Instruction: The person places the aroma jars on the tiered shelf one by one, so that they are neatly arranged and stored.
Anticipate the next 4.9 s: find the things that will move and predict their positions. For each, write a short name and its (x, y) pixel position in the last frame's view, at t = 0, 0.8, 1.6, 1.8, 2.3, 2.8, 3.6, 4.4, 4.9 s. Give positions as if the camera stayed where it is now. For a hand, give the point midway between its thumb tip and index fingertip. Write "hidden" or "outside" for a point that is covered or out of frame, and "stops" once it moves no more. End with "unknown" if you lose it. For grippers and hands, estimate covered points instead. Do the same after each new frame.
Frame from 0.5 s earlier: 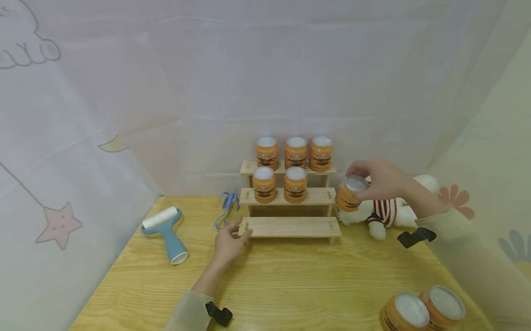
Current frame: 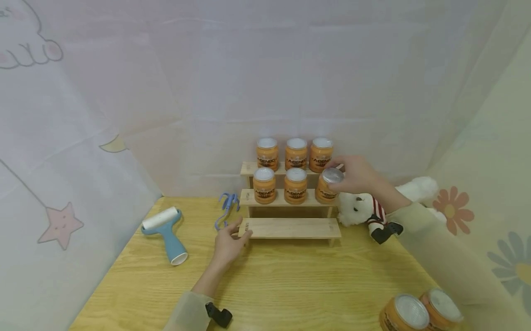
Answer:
orange aroma jar: (404, 315) (404, 315) (404, 315) (404, 315) (404, 315) (404, 315) (403, 312) (361, 234) (317, 212)
right hand: (321, 178) (317, 178) (337, 187) (349, 202) (378, 248) (384, 290) (392, 309) (356, 228) (310, 205)

